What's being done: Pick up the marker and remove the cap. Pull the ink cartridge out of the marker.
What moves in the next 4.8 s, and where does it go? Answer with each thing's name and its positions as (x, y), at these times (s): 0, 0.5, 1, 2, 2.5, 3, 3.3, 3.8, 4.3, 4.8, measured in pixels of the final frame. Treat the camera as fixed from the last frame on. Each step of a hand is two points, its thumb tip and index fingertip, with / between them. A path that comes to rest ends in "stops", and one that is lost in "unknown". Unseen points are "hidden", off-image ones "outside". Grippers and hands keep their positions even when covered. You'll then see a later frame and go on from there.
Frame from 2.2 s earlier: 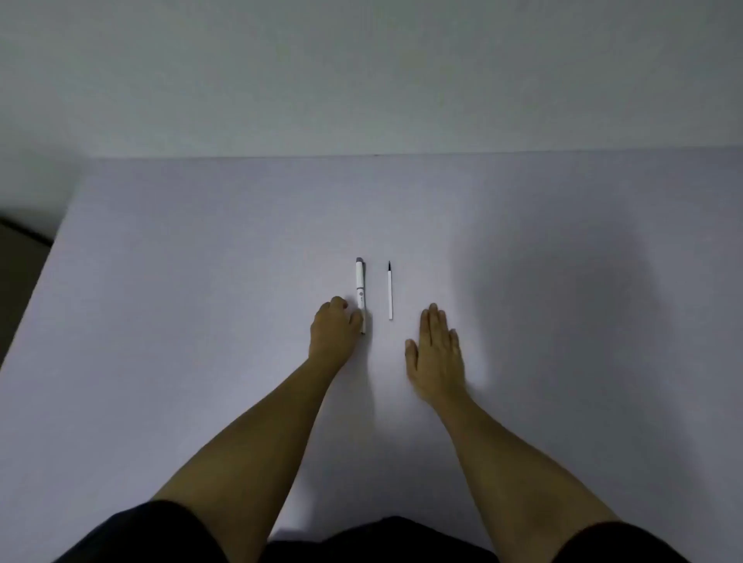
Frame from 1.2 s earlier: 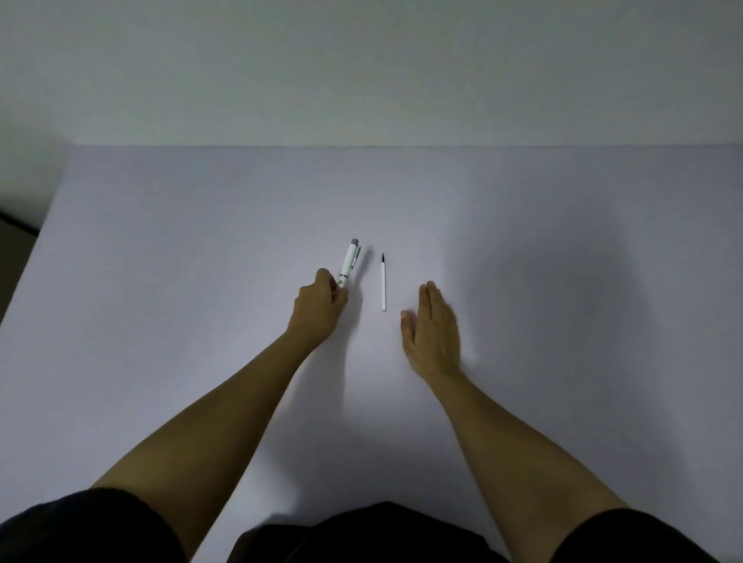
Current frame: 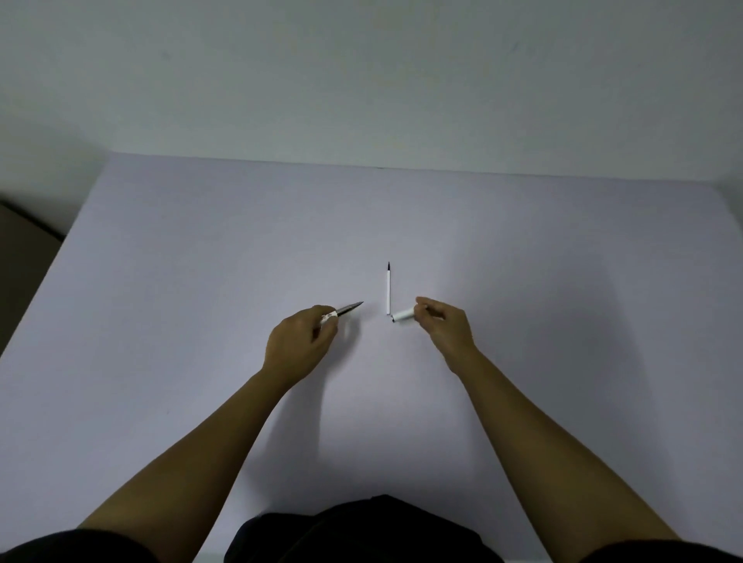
white marker barrel: (331, 316) (343, 317) (355, 316) (364, 305) (362, 308) (365, 307) (362, 304) (361, 307) (367, 317) (367, 316)
white marker cap with clip: (404, 315) (401, 340) stops
gray metal marker tip: (349, 308) (362, 300) (382, 308) (398, 299) (403, 298) (399, 299) (403, 291) (401, 296) (386, 284) (397, 258)
left hand: (333, 314)/(335, 315) (341, 319)/(348, 315) (351, 321)/(351, 316) (357, 310)/(348, 308) (355, 309)/(349, 308) (359, 310)/(353, 307) (357, 308)/(353, 303) (355, 313)/(351, 308) (376, 328)/(357, 332) (371, 329)/(355, 334)
right hand: (416, 309)/(416, 301) (413, 333)/(419, 330) (397, 295)/(388, 299) (401, 287)/(398, 304) (395, 301)/(396, 296) (398, 294)/(399, 301) (395, 297)/(397, 295) (396, 303)/(394, 289) (388, 284)/(387, 246) (396, 269)/(407, 237)

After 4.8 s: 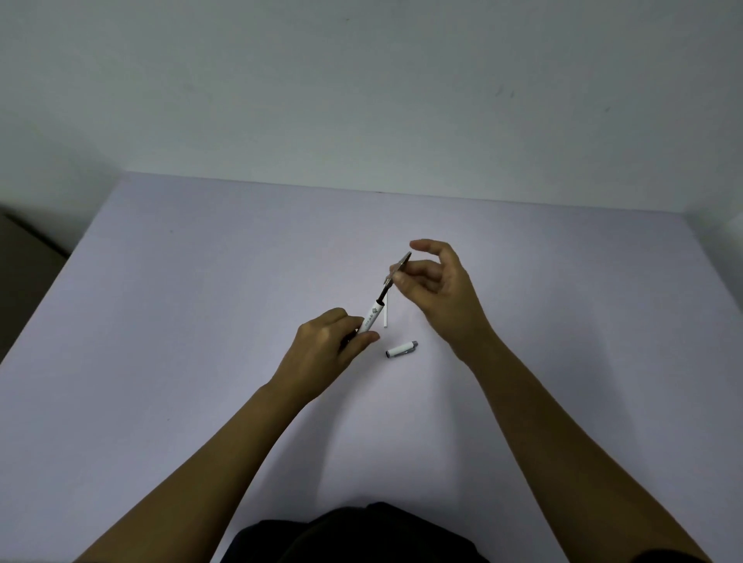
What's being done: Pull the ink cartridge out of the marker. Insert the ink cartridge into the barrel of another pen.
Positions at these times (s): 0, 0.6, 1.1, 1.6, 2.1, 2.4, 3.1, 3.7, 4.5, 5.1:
white marker barrel: (369, 320) (360, 317) (361, 314) (368, 308) (356, 298) (348, 297) (344, 297) (342, 298) (343, 299) (346, 289)
gray metal marker tip: (398, 266) (418, 354) (410, 356) stops
clear cartridge with black ink: (383, 294) (377, 287) (376, 287) (384, 278) (400, 287) (401, 299) hidden hidden hidden (394, 303)
white ink cartridge: (385, 312) (385, 312) (385, 312) (385, 312) (385, 312) (385, 312) (384, 303) (393, 319) (389, 299) (400, 248)
left hand: (373, 333)/(358, 337) (363, 330)/(345, 341) (365, 328)/(348, 335) (371, 321)/(356, 328) (358, 311)/(340, 322) (350, 310)/(333, 321) (347, 309)/(333, 320) (346, 309)/(334, 318) (348, 310)/(335, 320) (351, 300)/(339, 310)
right hand: (397, 276)/(407, 248) (411, 354)/(413, 357) (429, 318)/(432, 319) (388, 270)/(384, 262) (400, 269)/(403, 271) (397, 283)/(405, 283) (382, 288)/(389, 282) (389, 290)/(391, 282) (389, 291)/(395, 290) (402, 242)/(406, 240)

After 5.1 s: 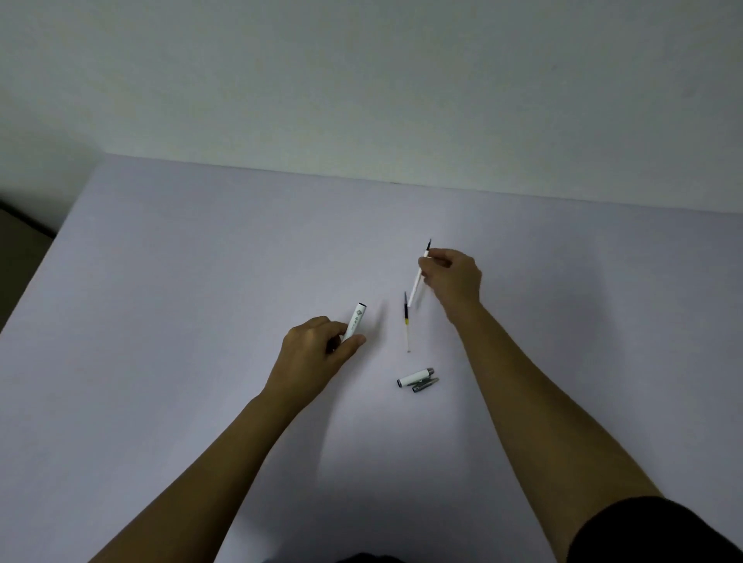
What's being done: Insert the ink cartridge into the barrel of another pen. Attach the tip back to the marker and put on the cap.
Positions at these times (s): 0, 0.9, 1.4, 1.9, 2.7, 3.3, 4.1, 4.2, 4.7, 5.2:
white marker barrel: (354, 322) (385, 325) (377, 325) (369, 324) (367, 339) (361, 343) (372, 346) (372, 349) (370, 354) (372, 361)
gray metal marker tip: (425, 385) (425, 385) (425, 385) (429, 384) (455, 302) (439, 307) (414, 335) (413, 339) (410, 343) (415, 349)
white ink cartridge: (420, 273) (423, 309) (412, 299) (399, 297) (400, 322) (398, 329) hidden hidden hidden hidden
left hand: (360, 336)/(344, 346) (389, 342)/(380, 331) (369, 347)/(360, 348) (363, 345)/(355, 346) (356, 355)/(358, 347) (347, 358)/(351, 349) (355, 354)/(353, 354) (356, 358)/(355, 353) (350, 362)/(353, 352) (353, 371)/(353, 364)
right hand: (422, 258)/(426, 254) (436, 289)/(431, 285) (459, 341)/(456, 343) (417, 386)/(436, 381) (474, 301)/(475, 296) (458, 305)/(457, 299) (425, 340)/(423, 336) (427, 336)/(422, 347) (424, 338)/(420, 350) (428, 346)/(424, 348)

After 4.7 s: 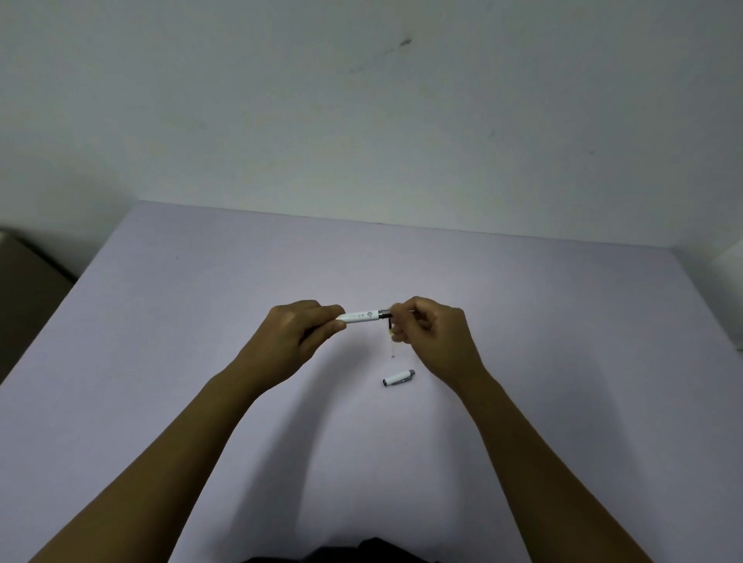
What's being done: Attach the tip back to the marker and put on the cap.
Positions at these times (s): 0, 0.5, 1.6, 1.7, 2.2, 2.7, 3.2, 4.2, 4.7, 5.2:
white marker barrel: (356, 317) (357, 320) (361, 318) (360, 315) (365, 318) (364, 314) (363, 312) (338, 312) (341, 320) (349, 324)
white marker cap with clip: (398, 377) (398, 377) (398, 377) (398, 377) (398, 377) (398, 377) (398, 377) (398, 348) (410, 307) (390, 317)
gray metal marker tip: (387, 313) (389, 314) (392, 316) (400, 311) (396, 315) (403, 312) (402, 306) (372, 301) (376, 311) hidden
left hand: (342, 317)/(343, 320) (344, 322)/(343, 327) (347, 318)/(344, 322) (346, 317)/(344, 322) (352, 320)/(351, 321) (351, 317)/(348, 322) (349, 316)/(346, 322) (328, 314)/(326, 323) (330, 324)/(330, 329) (337, 327)/(333, 335)
right hand: (396, 307)/(393, 318) (398, 312)/(396, 313) (399, 307)/(400, 319) (396, 311)/(397, 311) (401, 304)/(396, 318) (398, 310)/(394, 311) (388, 331)/(394, 286) (402, 352)/(403, 350) (418, 311)/(411, 300) (396, 316)/(385, 312)

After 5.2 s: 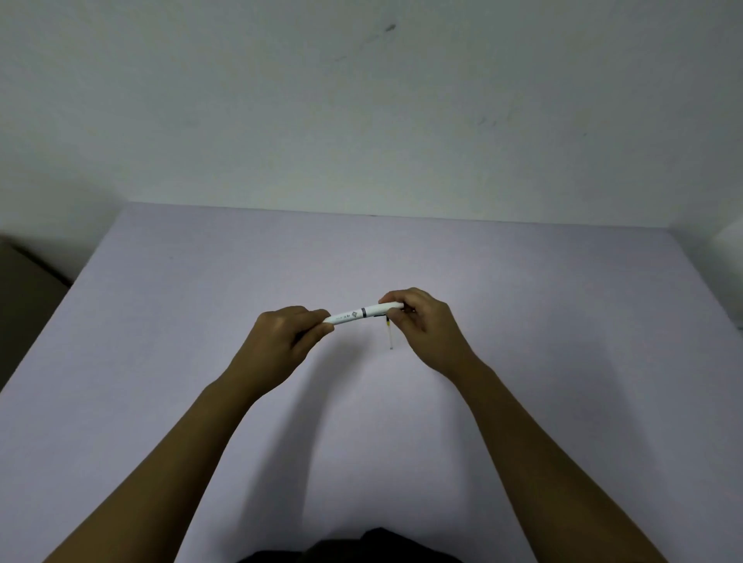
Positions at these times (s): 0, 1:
white marker barrel: (342, 318) (355, 327)
white marker cap with clip: (382, 309) (357, 306)
left hand: (330, 322)/(327, 329) (355, 334)/(350, 345)
right hand: (390, 308)/(379, 305) (401, 366)/(415, 349)

